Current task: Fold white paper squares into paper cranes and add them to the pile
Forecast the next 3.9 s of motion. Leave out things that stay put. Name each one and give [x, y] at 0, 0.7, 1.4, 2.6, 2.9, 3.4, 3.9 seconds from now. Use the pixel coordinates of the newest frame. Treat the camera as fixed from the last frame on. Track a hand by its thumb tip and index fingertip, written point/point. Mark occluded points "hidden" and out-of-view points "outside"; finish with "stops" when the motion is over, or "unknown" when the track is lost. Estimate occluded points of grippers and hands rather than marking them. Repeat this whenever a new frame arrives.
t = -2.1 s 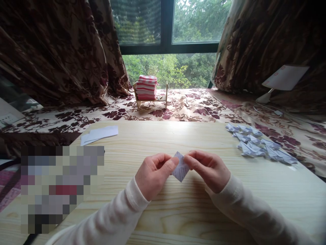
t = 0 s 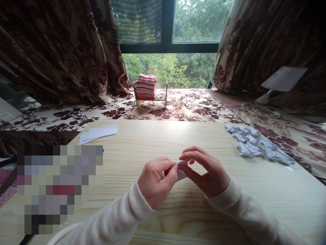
folded white lined paper: [181, 171] [179, 164] [178, 163] [184, 177] [185, 187] [185, 185] [183, 178]
left hand: [179, 168]/[185, 175] [175, 159]/[179, 170] [176, 160]/[173, 169] [181, 164]/[176, 172] [181, 170]/[176, 181] [177, 173]/[175, 183] [178, 192]/[185, 188]
right hand: [183, 165]/[180, 162] [190, 152]/[187, 167] [184, 156]/[184, 167] [182, 164]/[186, 174] [180, 169]/[186, 181] [181, 172]/[185, 183] [188, 168]/[181, 163]

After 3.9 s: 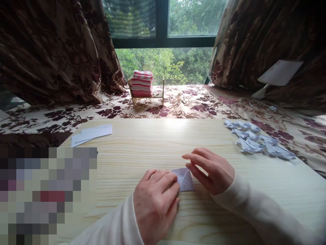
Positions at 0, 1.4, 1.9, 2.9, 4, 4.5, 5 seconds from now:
folded white lined paper: [183, 180] [182, 178] [183, 178] [182, 179] [188, 195] [188, 192] [184, 192]
left hand: [178, 194]/[185, 190] [179, 193]/[183, 185] [180, 195]/[182, 189] [181, 198]/[188, 185] [188, 216]/[193, 194] [189, 213]/[194, 193] [180, 211]/[185, 197]
right hand: [187, 168]/[181, 163] [188, 178]/[179, 169] [197, 177]/[188, 168] [194, 189]/[188, 179] [201, 207]/[192, 196] [199, 204]/[191, 199] [203, 217]/[189, 204]

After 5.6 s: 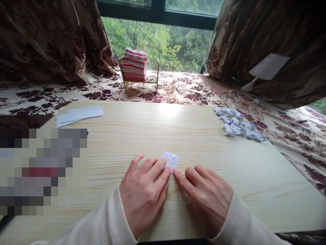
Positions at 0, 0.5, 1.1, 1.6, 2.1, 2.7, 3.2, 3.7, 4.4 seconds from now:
folded white lined paper: [170, 162] [170, 162] [170, 162] [170, 166] [162, 163] [161, 146] [159, 144] [163, 142] [162, 143]
left hand: [170, 181]/[174, 170] [169, 180]/[174, 169] [168, 181]/[173, 171] [160, 176]/[169, 172] [158, 142]/[161, 145] [158, 141]/[161, 135] [156, 139]/[160, 136] [154, 140]/[159, 138] [157, 134]/[156, 138]
right hand: [181, 179]/[174, 169] [179, 172]/[175, 163] [180, 179]/[174, 173] [187, 157]/[181, 158] [169, 160]/[165, 155] [167, 146]/[169, 147] [164, 141]/[165, 137] [169, 132]/[165, 128] [167, 138]/[165, 123]

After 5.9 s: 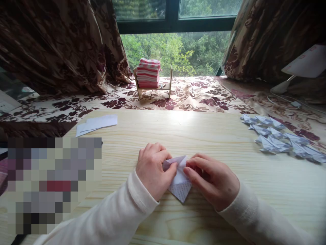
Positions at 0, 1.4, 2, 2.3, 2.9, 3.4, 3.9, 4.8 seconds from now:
folded white lined paper: [179, 178] [180, 178] [181, 182] [180, 181] [180, 184] [181, 185] [177, 187] [178, 182]
left hand: [173, 162]/[172, 166] [171, 168]/[171, 171] [168, 170]/[170, 176] [173, 169]/[170, 174] [167, 180]/[166, 186] [173, 178]/[174, 182] [169, 174]/[171, 180] [170, 174]/[169, 181]
right hand: [186, 170]/[186, 175] [187, 170]/[193, 177] [187, 172]/[191, 177] [185, 173]/[190, 178] [185, 176]/[190, 182] [185, 176]/[189, 182] [188, 180]/[179, 176] [184, 182]/[175, 180]

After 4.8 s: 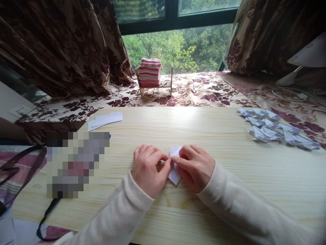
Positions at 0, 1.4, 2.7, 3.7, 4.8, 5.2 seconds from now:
folded white lined paper: [174, 165] [172, 169] [171, 172] stops
left hand: [167, 159]/[166, 165] [165, 161]/[166, 165] [164, 166]/[170, 165] [162, 169]/[170, 166] [161, 174]/[171, 170] [161, 174]/[171, 170]
right hand: [179, 165]/[172, 164] [178, 163]/[174, 164] [179, 173]/[173, 165] [180, 171]/[173, 167] [181, 166]/[177, 168] [181, 167]/[177, 168]

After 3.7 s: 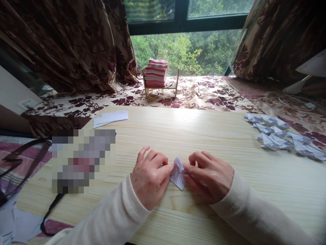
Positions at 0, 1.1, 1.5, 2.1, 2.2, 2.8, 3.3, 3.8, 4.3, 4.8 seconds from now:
left hand: [169, 170]/[177, 168] [169, 175]/[179, 171] [168, 176]/[178, 172] [169, 175]/[178, 172] [169, 175]/[178, 172] [166, 172]/[176, 170] [124, 160]/[130, 153] [104, 177]/[111, 165] [163, 179]/[174, 168] [166, 174]/[176, 167]

